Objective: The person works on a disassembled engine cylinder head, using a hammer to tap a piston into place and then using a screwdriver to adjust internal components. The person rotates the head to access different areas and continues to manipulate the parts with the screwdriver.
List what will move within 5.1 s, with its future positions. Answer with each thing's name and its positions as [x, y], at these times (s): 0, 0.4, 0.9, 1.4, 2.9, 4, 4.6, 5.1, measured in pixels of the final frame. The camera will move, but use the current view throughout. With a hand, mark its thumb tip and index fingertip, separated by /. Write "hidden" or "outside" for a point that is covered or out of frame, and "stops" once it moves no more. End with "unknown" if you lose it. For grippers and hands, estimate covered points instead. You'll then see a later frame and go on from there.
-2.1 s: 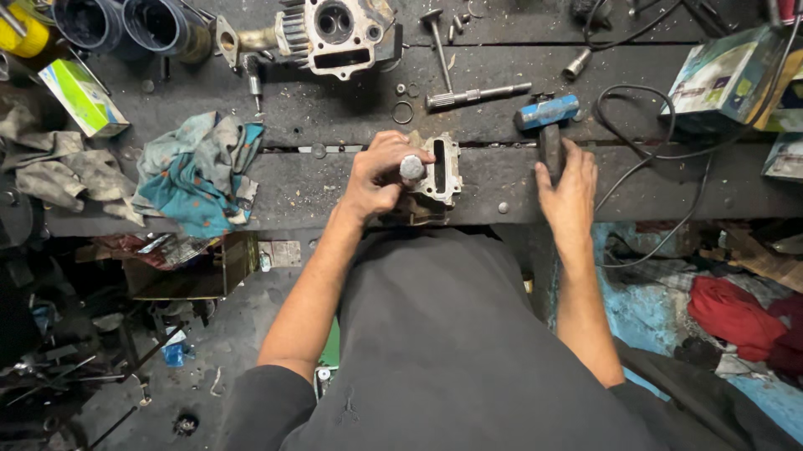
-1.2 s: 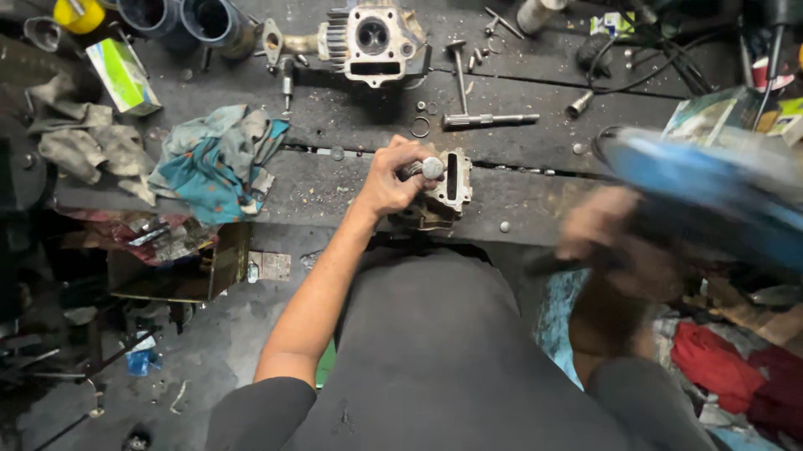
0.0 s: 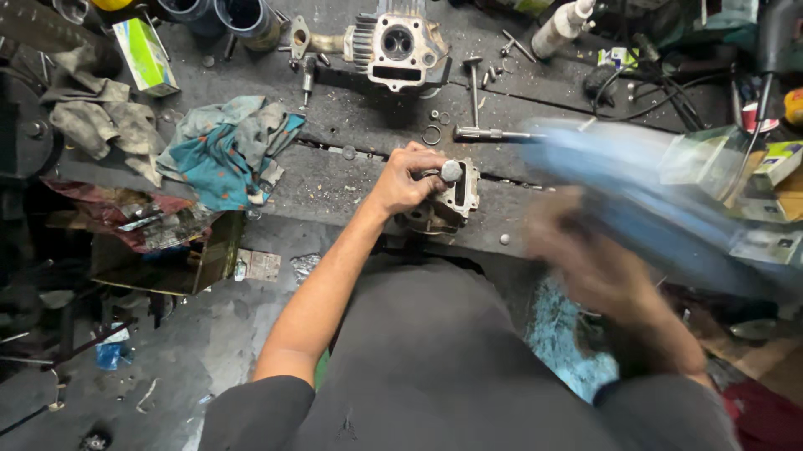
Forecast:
hammer with blue head: [634, 213] [674, 208] [494, 198] [505, 201] [540, 193] [562, 161] stops
steel punch with knurled grip: [445, 172] [442, 167] [435, 171] [449, 173] [456, 166] hidden [549, 98] [552, 99]
left hand: [438, 186]/[449, 170] [433, 177]/[449, 163] [436, 181]/[449, 162] [446, 186]/[452, 170] [446, 180]/[460, 164] [454, 186]/[446, 157] [476, 247]/[477, 163] [451, 227]/[459, 156]
right hand: [490, 215]/[507, 200] [606, 243]/[582, 215] [473, 205]/[474, 188] [480, 214]/[482, 196] [519, 198]/[538, 173] [469, 171]/[469, 182] [502, 104]/[511, 106] [535, 140]/[535, 133]

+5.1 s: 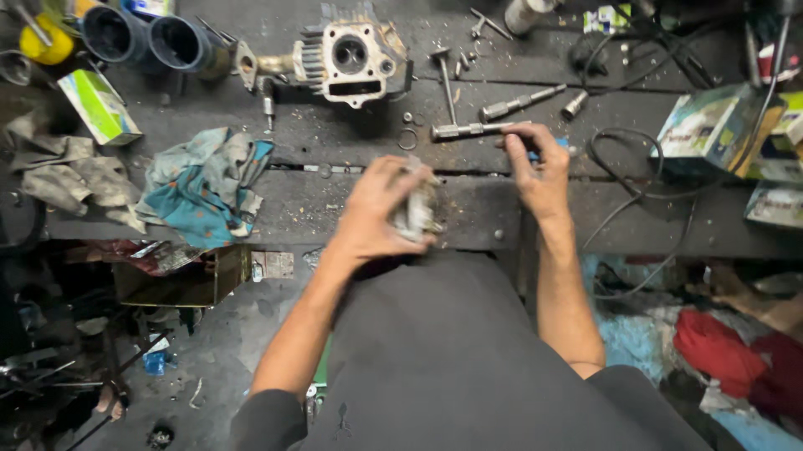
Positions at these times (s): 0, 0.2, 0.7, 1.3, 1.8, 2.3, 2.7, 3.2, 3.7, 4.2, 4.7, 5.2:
grimy cylinder head with camshaft: [409, 208] [335, 206] [315, 247] [364, 235] [369, 229] [374, 226] [380, 226] [384, 224] [384, 222] [385, 220] [376, 215] [360, 222]
left hand: [425, 244]/[424, 171] [320, 221]/[308, 152] [274, 226]/[298, 188] [304, 223]/[350, 173] [311, 210]/[358, 167] [317, 204]/[367, 165] [325, 201]/[375, 164] [330, 198]/[375, 164] [331, 195]/[379, 161] [332, 191]/[380, 161] [313, 193]/[372, 162] [308, 196]/[378, 162]
right hand: [509, 140]/[507, 133] [460, 167]/[461, 154] [401, 208]/[393, 196] [395, 238]/[389, 217] [404, 231]/[397, 212] [409, 226]/[403, 209] [414, 225]/[408, 208] [416, 222]/[410, 209] [419, 220]/[413, 204] [418, 219]/[415, 204] [443, 200]/[443, 203] [447, 197]/[447, 188]

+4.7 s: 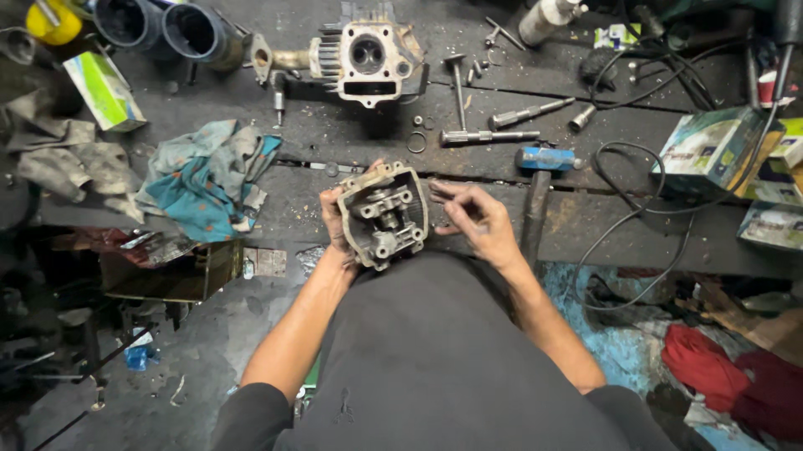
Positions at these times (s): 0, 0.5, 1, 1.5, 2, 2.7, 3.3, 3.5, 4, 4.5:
right hand: [451, 206]/[450, 209] [454, 203]/[455, 193] [411, 226]/[411, 213] [412, 225]/[412, 213] [415, 228]/[413, 215] [417, 231]/[406, 211] [410, 230]/[412, 210] [412, 231]/[416, 210] [476, 190]/[487, 179] [445, 247]/[435, 223]

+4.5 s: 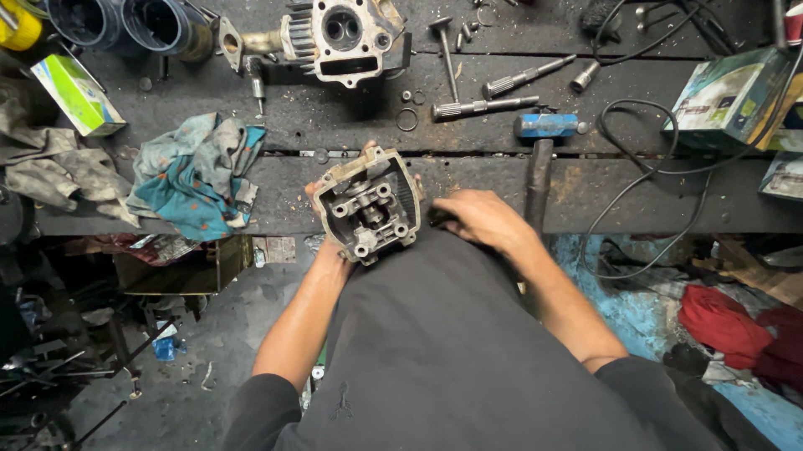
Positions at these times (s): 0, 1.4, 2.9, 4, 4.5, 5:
grimy cylinder head with camshaft: [368, 205] [362, 201] [390, 158] [358, 156] [358, 169] [342, 154]
small dark valve guide: [440, 220] [490, 10] stops
small silver washer: hidden hidden hidden hidden [397, 123] [319, 29]
left hand: [320, 176]/[380, 143] [301, 167]/[359, 127] [399, 182]/[347, 112] [370, 204]/[308, 144] [362, 218]/[337, 204] [314, 102]/[320, 89]
right hand: [447, 227]/[435, 203] [527, 130]/[530, 112] [477, 128]/[475, 107] [469, 78]/[473, 70] [407, 124]/[407, 108] [389, 86]/[387, 79]

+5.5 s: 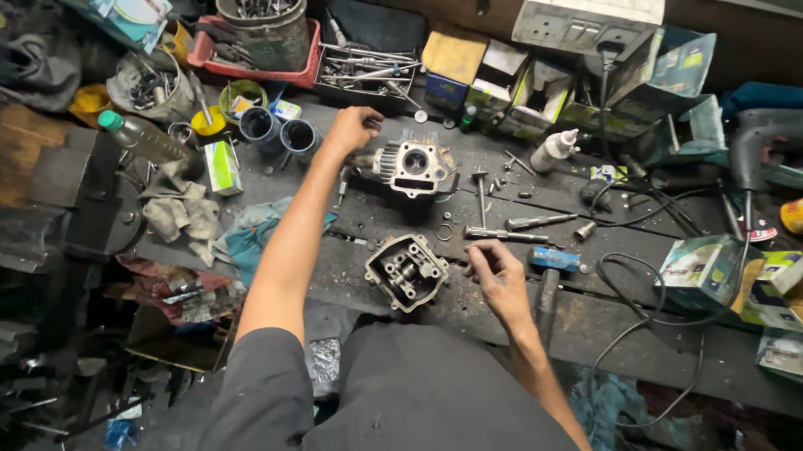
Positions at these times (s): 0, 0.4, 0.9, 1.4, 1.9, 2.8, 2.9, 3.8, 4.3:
grimy cylinder head with camshaft: [406, 272] [406, 272] [408, 290] [412, 296] [423, 295] [430, 299] [429, 296] [406, 303] [393, 311]
teal and grey rag: [257, 234] [257, 234] [257, 234] [257, 234] [257, 234] [257, 234] [257, 234] [257, 234] [244, 259]
small silver washer: [373, 127] [365, 149] stops
left hand: [376, 127]/[382, 111] [348, 176]/[363, 170] [382, 279]/[388, 266] [415, 334]/[407, 260] [425, 328]/[408, 262] [434, 321]/[421, 278] [434, 320]/[421, 279] [411, 313]/[400, 277] [231, 274]/[222, 241]
right hand: [472, 250]/[468, 248] [495, 267]/[500, 254] [441, 303]/[450, 281] [442, 324]/[440, 305] [438, 324]/[446, 294] [443, 307]/[439, 278] [441, 307]/[440, 281] [440, 302]/[431, 284] [433, 303]/[424, 283]

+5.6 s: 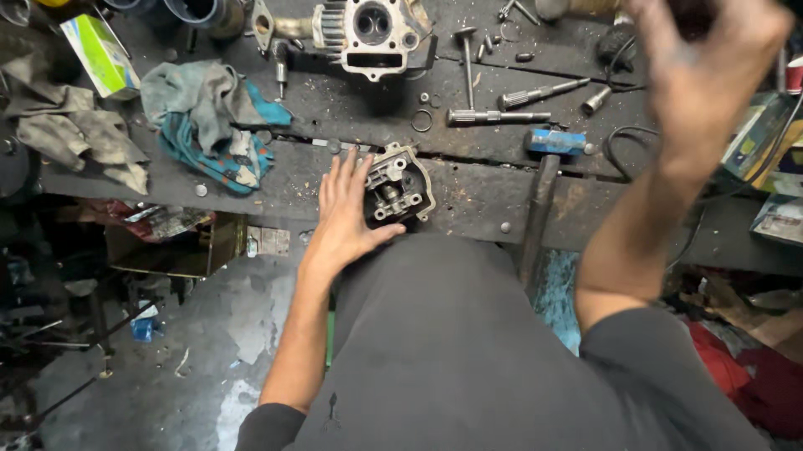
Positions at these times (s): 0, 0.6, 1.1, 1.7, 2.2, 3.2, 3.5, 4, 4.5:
grimy cylinder head with camshaft: [394, 188] [399, 189] [401, 187] [405, 185] [405, 186] [407, 184] [407, 184] [410, 201] [411, 193]
screwdriver with brown handle: hidden [539, 141] [526, 140] [467, 164] [460, 178] [465, 164] [463, 165] [467, 182] [457, 177]
left hand: [402, 232]/[367, 154] [408, 225]/[389, 155] [412, 223]/[393, 156] [415, 221]/[395, 155] [416, 221]/[398, 157] [416, 220]/[397, 154] [420, 222]/[399, 152] [420, 214]/[425, 159] [413, 209]/[409, 175]
right hand: [650, 6]/outside [538, 143]/[554, 135] [503, 135]/[500, 137] [448, 159]/[462, 156] [440, 174]/[453, 169] [441, 161]/[451, 158] [438, 164]/[448, 161] [443, 176]/[452, 171] [440, 175]/[449, 168]

